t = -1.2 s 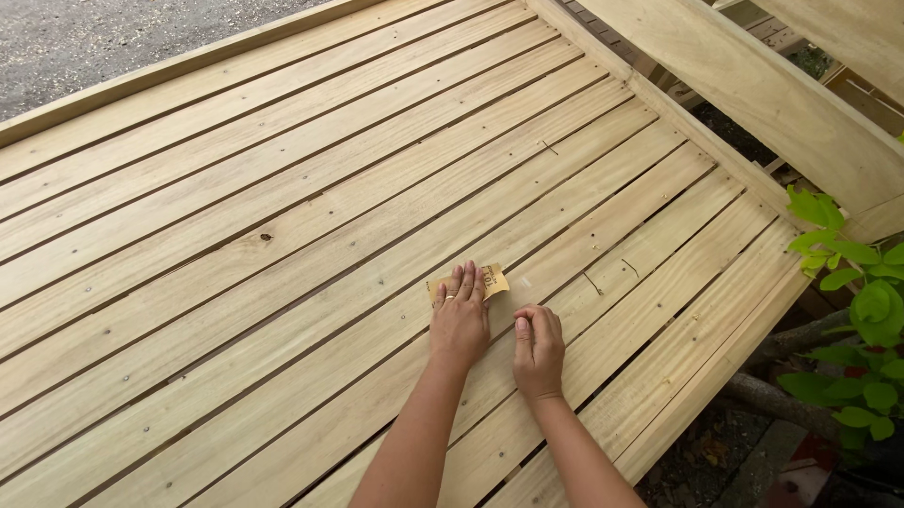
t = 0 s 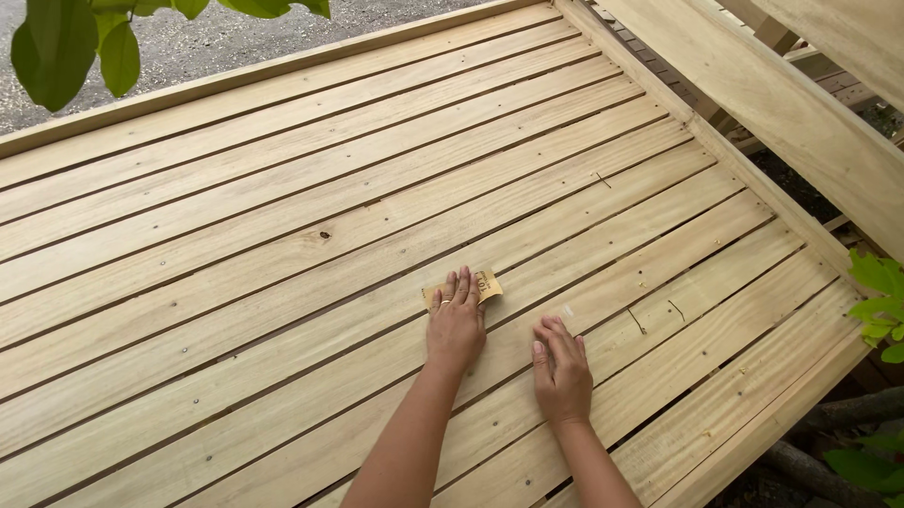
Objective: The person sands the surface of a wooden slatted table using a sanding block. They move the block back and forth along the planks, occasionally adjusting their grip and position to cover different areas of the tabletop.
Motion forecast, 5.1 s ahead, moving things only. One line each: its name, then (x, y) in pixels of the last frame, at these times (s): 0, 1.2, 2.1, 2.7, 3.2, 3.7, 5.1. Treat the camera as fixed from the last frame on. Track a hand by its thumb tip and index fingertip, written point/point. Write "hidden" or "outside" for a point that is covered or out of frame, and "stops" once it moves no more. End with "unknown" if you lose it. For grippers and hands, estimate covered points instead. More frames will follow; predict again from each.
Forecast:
black sandpaper with yellow backing: (462, 291) (205, 392) (273, 326) (313, 287) (284, 364) (475, 392) (569, 288)
left hand: (482, 305)/(471, 272) (237, 395)/(213, 367) (230, 330)/(240, 340) (330, 305)/(322, 280) (309, 375)/(295, 348) (489, 417)/(487, 379) (563, 284)/(560, 307)
right hand: (539, 341)/(536, 327) (452, 299)/(461, 272) (407, 248)/(414, 232) (400, 243)/(412, 210) (488, 328)/(501, 295) (629, 402)/(660, 372) (684, 356)/(659, 335)

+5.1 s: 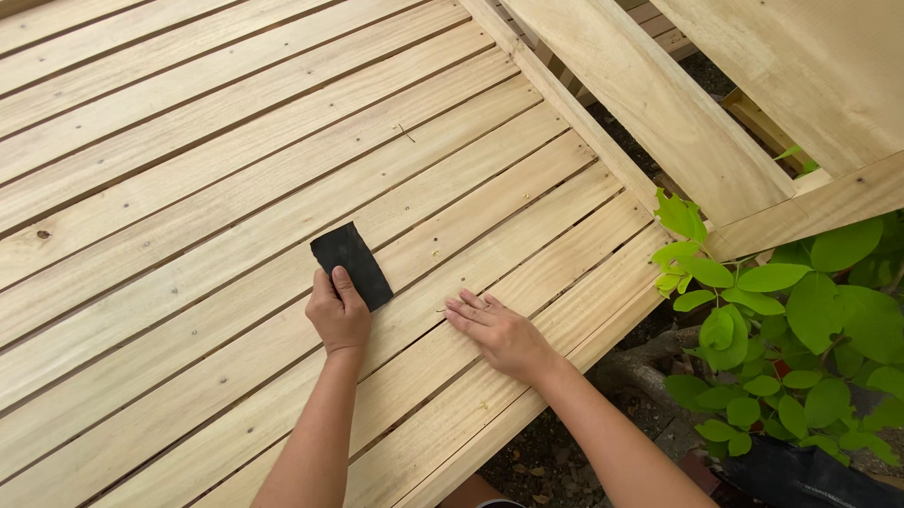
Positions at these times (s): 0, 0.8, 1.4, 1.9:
black sandpaper with yellow backing: (350, 268) (363, 267) (365, 267) (378, 275)
left hand: (339, 265)/(344, 289) (349, 263)/(354, 287) (351, 264)/(357, 286) (365, 265)/(364, 287)
right hand: (469, 325)/(446, 307) (451, 294)/(447, 257) (424, 314)/(430, 267) (504, 208)/(535, 177)

